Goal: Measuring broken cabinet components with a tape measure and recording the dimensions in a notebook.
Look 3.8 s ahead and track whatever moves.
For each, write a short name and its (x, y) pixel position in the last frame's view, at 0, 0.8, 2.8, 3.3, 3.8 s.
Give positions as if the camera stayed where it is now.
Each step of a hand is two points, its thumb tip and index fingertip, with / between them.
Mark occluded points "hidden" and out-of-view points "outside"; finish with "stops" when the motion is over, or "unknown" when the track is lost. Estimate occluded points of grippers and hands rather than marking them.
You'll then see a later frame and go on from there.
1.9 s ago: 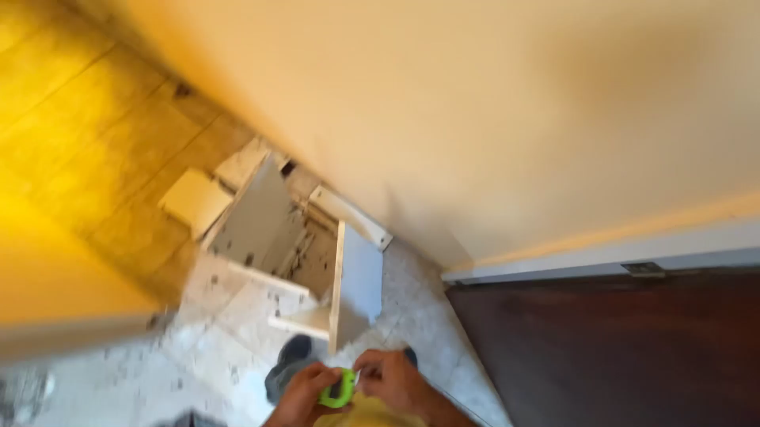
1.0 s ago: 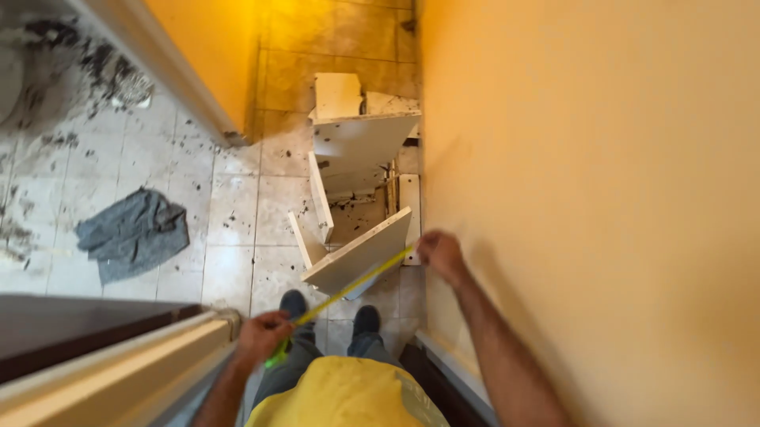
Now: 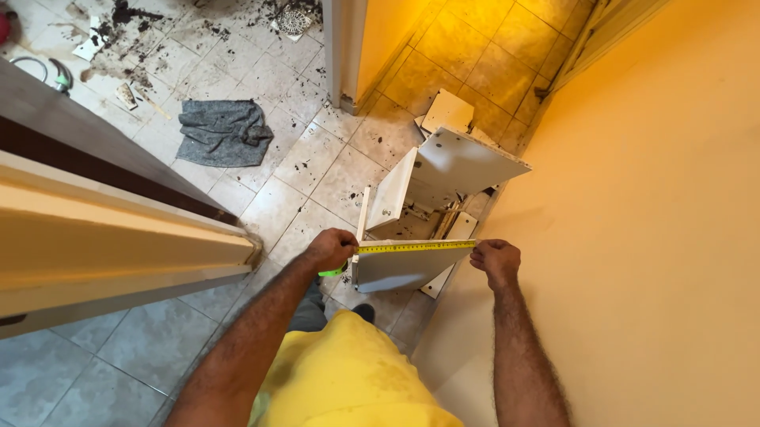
green tape measure: (331, 269) (338, 257) hidden outside outside

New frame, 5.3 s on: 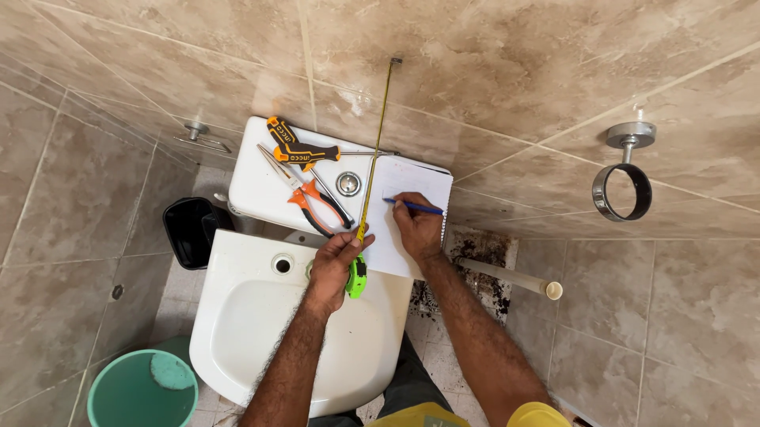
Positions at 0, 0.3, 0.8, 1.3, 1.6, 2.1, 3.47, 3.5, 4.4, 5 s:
blue pen: (414, 206) (416, 216) (415, 198) (435, 202) (432, 213) (418, 220) (439, 199) (440, 198) (431, 197) (422, 198)
right hand: (399, 201)/(395, 199) (395, 213)/(390, 210) (400, 193)/(397, 189) (419, 195)/(414, 194) (415, 206)/(411, 205) (401, 217)/(397, 214) (420, 194)/(420, 193) (421, 193)/(420, 192) (413, 189)/(412, 188) (405, 190)/(404, 188)

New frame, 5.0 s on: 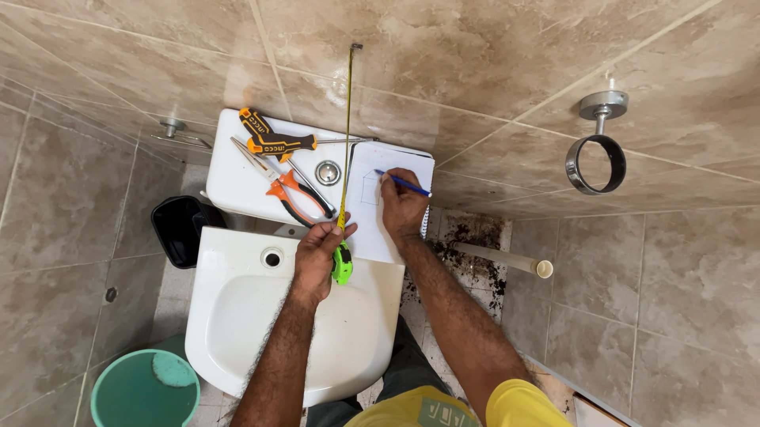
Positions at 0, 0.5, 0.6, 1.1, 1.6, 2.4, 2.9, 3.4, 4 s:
blue pen: (404, 183) (408, 183) (413, 185) (420, 186) (418, 200) (413, 212) (422, 206) (419, 208) (422, 214)
right hand: (385, 175)/(385, 173) (391, 176)/(391, 174) (396, 178)/(396, 175) (401, 179)/(402, 178) (402, 193)/(400, 193) (395, 208)/(395, 205) (398, 203)/(399, 201) (397, 206)/(396, 204) (400, 213)/(398, 211)

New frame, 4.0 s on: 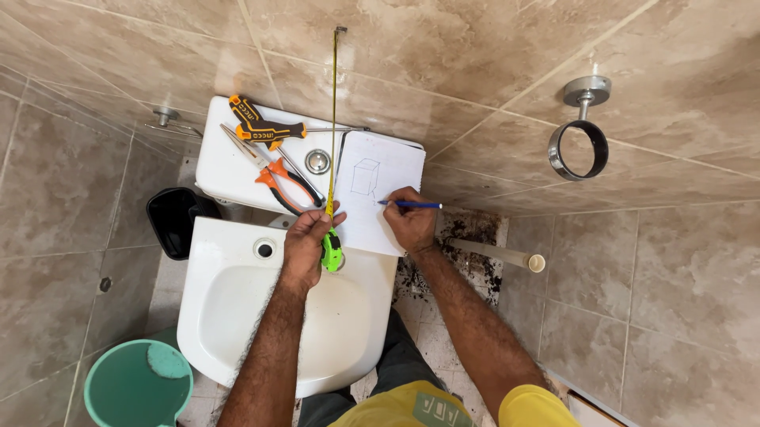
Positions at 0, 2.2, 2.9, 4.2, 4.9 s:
green tape measure: (331, 251) outside outside outside outside
blue pen: (411, 204) outside outside outside outside
left hand: (328, 217)/(331, 215) outside outside outside outside
right hand: (390, 203)/(387, 201) outside outside outside outside

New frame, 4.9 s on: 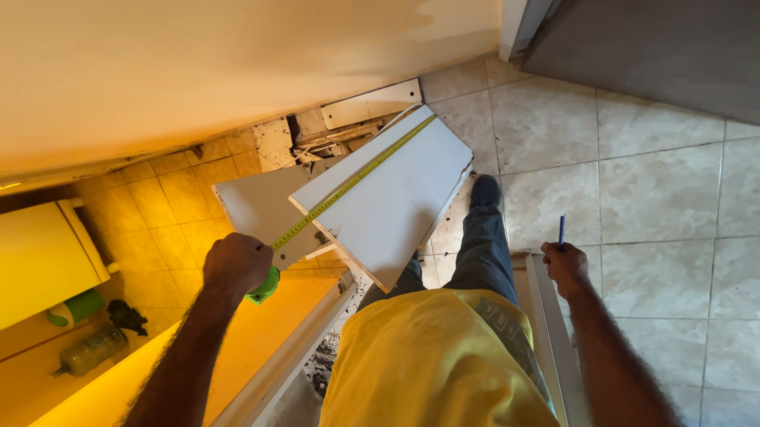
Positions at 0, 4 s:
blue pen: (562, 232) outside
right hand: (542, 245)/(544, 255) outside

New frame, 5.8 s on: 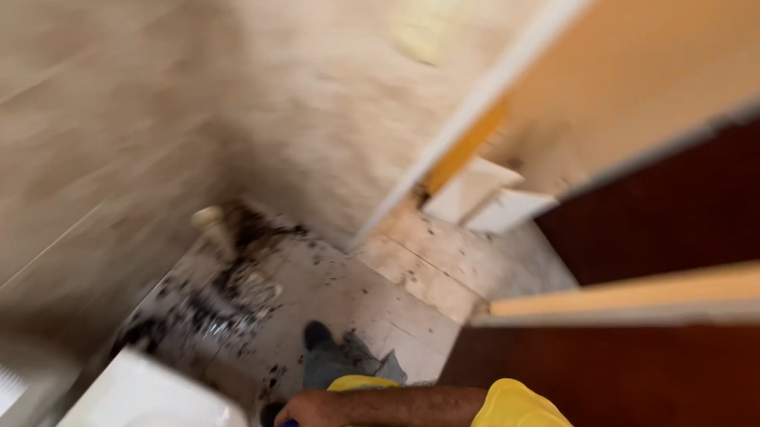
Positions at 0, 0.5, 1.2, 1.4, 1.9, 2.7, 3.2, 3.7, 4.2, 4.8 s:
green tape measure: hidden hidden (470, 294) (482, 252) (473, 216) (510, 138) (497, 138) (480, 135) (484, 138) (476, 136)
blue pen: (289, 422) (416, 335) (504, 272) (516, 243) (545, 198) (577, 178) (589, 190) (603, 189) (595, 177) (591, 169)
white cabinet side panel with hinged door: (473, 184) (473, 184) (473, 184) (473, 184) (473, 184) (459, 145) (449, 148) (437, 148) stops
white cabinet side panel with hinged door: (540, 166) (540, 166) (540, 166) (540, 166) (540, 166) (550, 173) (557, 182) (571, 186) (565, 178) (564, 174)
right hand: outside/(272, 425) (421, 353)/(408, 348) (496, 284)/(500, 281) (509, 251)/(511, 252) (540, 198)/(540, 200) (573, 177)/(576, 184) (584, 190)/(586, 194) (591, 188)/(596, 197) (588, 178)/(592, 187) (582, 172)/(590, 181)

